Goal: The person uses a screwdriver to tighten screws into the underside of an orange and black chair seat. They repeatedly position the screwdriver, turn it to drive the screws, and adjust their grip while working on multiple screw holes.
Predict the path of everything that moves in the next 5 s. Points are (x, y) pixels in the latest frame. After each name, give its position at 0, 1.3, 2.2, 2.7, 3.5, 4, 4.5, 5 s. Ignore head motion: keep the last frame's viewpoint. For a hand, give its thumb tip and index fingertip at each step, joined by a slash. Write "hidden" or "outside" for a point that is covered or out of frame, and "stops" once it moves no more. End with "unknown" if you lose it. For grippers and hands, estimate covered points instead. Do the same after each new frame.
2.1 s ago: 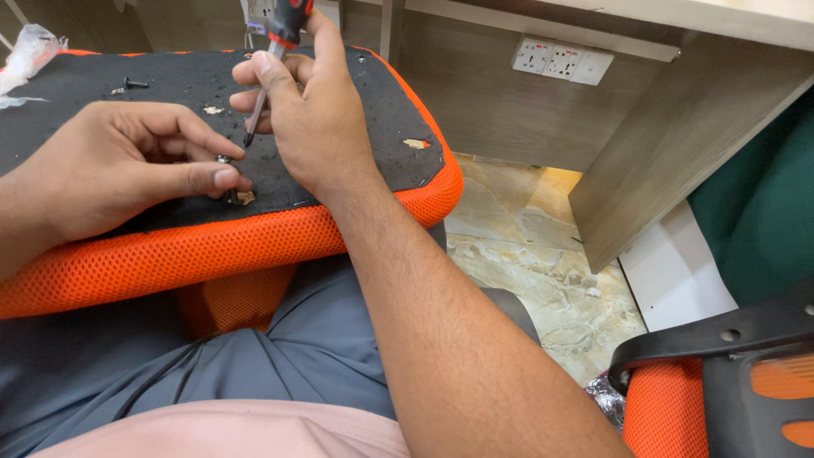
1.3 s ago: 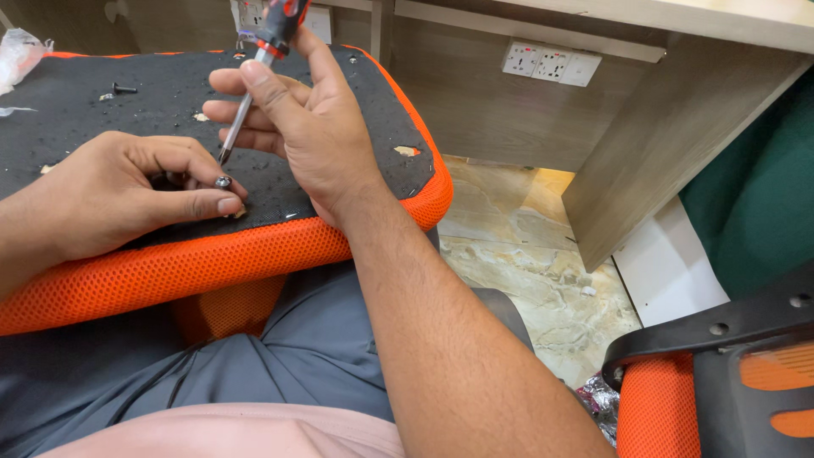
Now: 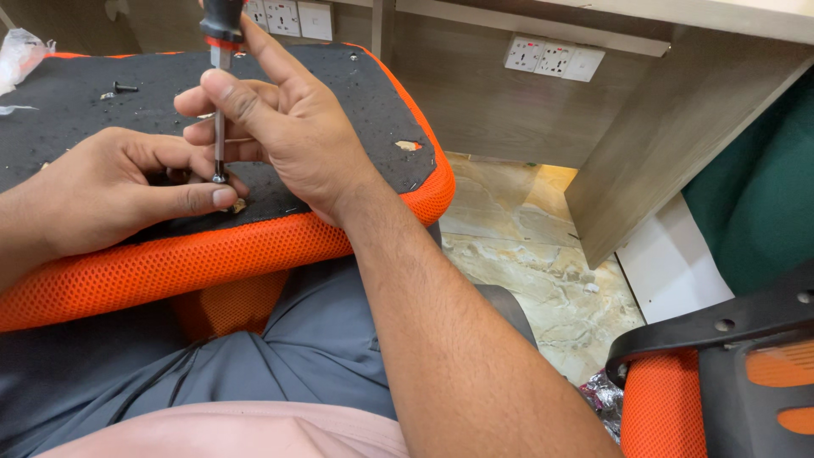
red and black screwdriver: (221, 46) (201, 32) (179, 23) (176, 22) (157, 37) (177, 37) (201, 44) (170, 44)
left hand: (224, 195)/(225, 199) (210, 161)/(221, 179) (216, 163)/(233, 172) (215, 159)/(228, 175) (212, 166)/(228, 180) (220, 178)/(217, 183) (214, 181)/(227, 163) (203, 177)/(202, 170)
right hand: (223, 83)/(230, 2) (195, 67)/(178, 52) outside (119, 2)/(160, 2) (173, 73)/(146, 57) (174, 79)/(176, 77) (182, 107)/(204, 97) (166, 110)/(185, 95)

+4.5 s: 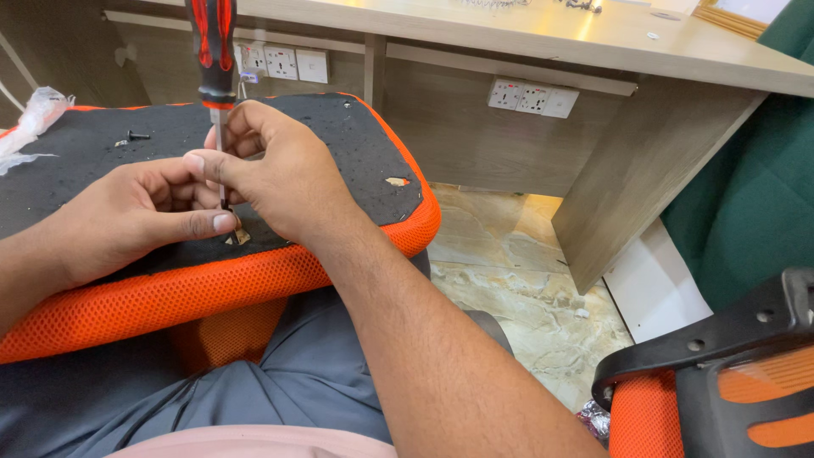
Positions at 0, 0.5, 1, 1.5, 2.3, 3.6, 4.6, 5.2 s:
red and black screwdriver: (219, 104) (192, 106) (195, 104) (220, 105) (195, 107) (190, 108) (211, 111) (189, 110)
left hand: (224, 222)/(235, 205) (212, 217)/(210, 210) (239, 217)/(222, 200) (233, 215)/(217, 202) (226, 216)/(213, 207) (226, 216)/(214, 205) (229, 215)/(214, 201) (223, 215)/(228, 185)
right hand: (200, 158)/(218, 148) (186, 161)/(202, 147) (201, 157)/(201, 145) (208, 160)/(208, 155) (196, 155)/(190, 144) stops

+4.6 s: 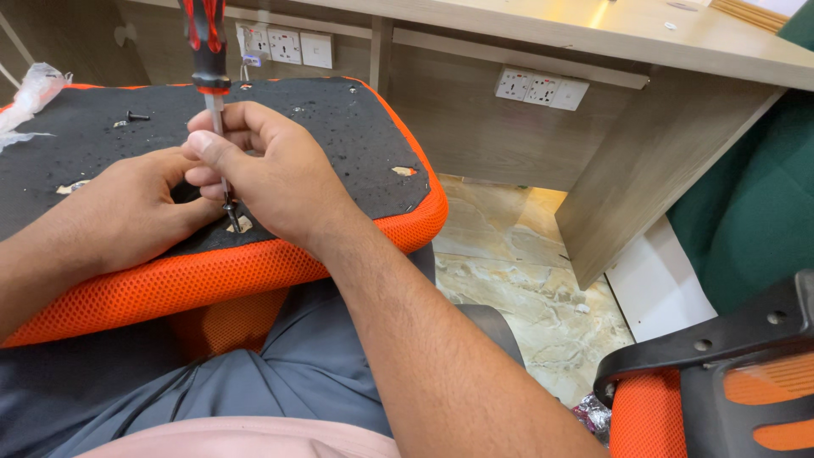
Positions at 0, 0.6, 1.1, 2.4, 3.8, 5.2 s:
red and black screwdriver: (212, 90) (190, 88) (219, 91) (196, 98) (188, 97) (202, 104)
left hand: (230, 199)/(215, 184) (224, 199)/(229, 169) (228, 199)/(213, 183) stops
right hand: (198, 137)/(191, 126) (204, 138)/(189, 121) (208, 150)/(208, 138) (196, 149)/(192, 138) stops

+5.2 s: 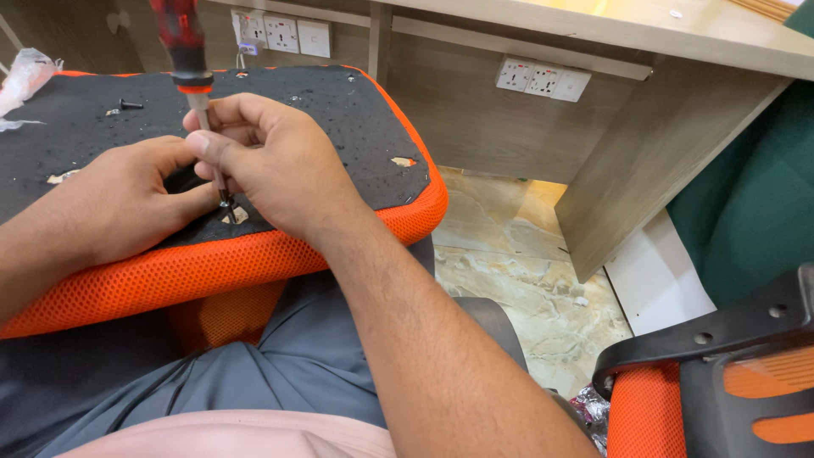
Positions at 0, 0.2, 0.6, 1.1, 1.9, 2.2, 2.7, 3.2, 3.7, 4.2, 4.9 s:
red and black screwdriver: (196, 89) (206, 90) (210, 92) (224, 92) (208, 90) (229, 94) (206, 93) (203, 95) (200, 96) (211, 96) (197, 108)
right hand: (191, 136)/(186, 120) (192, 138)/(202, 124) (199, 142)/(205, 132) (210, 149)/(218, 139) (199, 140)/(187, 124) (208, 134)/(196, 115) (200, 137)/(191, 127) (199, 130)/(184, 127) (196, 141)/(192, 130) (201, 148)/(198, 141) (201, 164)/(201, 140)

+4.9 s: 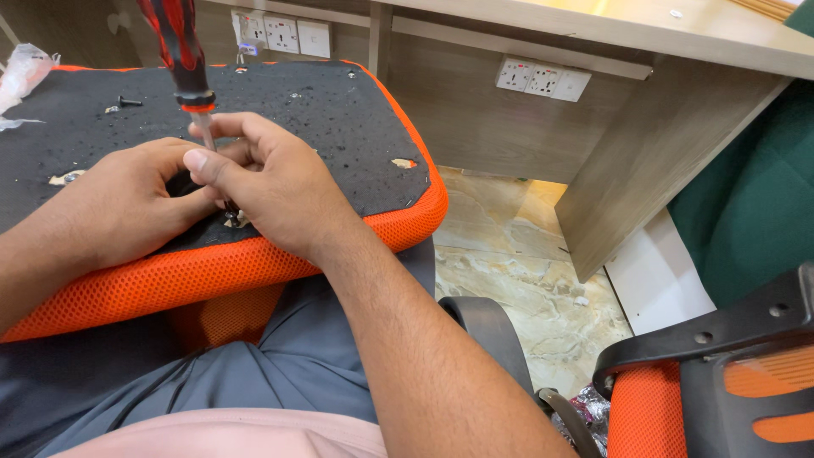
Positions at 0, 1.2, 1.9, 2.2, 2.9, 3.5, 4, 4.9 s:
red and black screwdriver: (198, 107) (206, 104) (204, 109) (204, 105) (207, 106) (232, 106) (218, 107) (226, 111)
right hand: (202, 163)/(202, 139) (198, 154)/(206, 147) (198, 161)/(206, 150) (199, 158)/(200, 148) (205, 154)/(200, 145) (221, 154)/(204, 140) (219, 155)/(202, 149) (201, 153)/(205, 153)

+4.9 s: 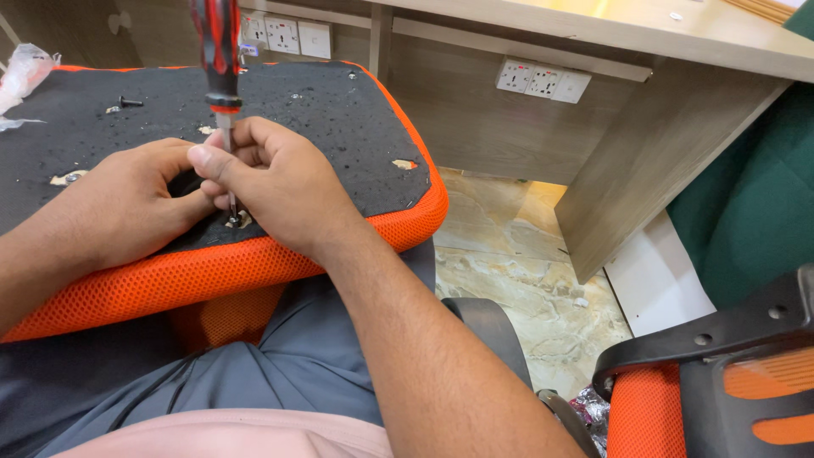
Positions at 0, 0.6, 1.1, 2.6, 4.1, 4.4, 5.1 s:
red and black screwdriver: (225, 109) (206, 105) (209, 105) (222, 112) (211, 119) (235, 120) (212, 118)
left hand: (228, 189)/(213, 174) (232, 192)/(219, 170) (233, 193)/(220, 170) (229, 189)/(224, 161) (227, 197)/(215, 176) (236, 223)/(227, 213) (232, 222)/(214, 220)
right hand: (201, 152)/(204, 153) (210, 149)/(204, 141) (213, 152)/(202, 144) (210, 147)/(197, 141) (185, 166)/(218, 163) (211, 157)/(208, 153) (206, 145)/(190, 152)

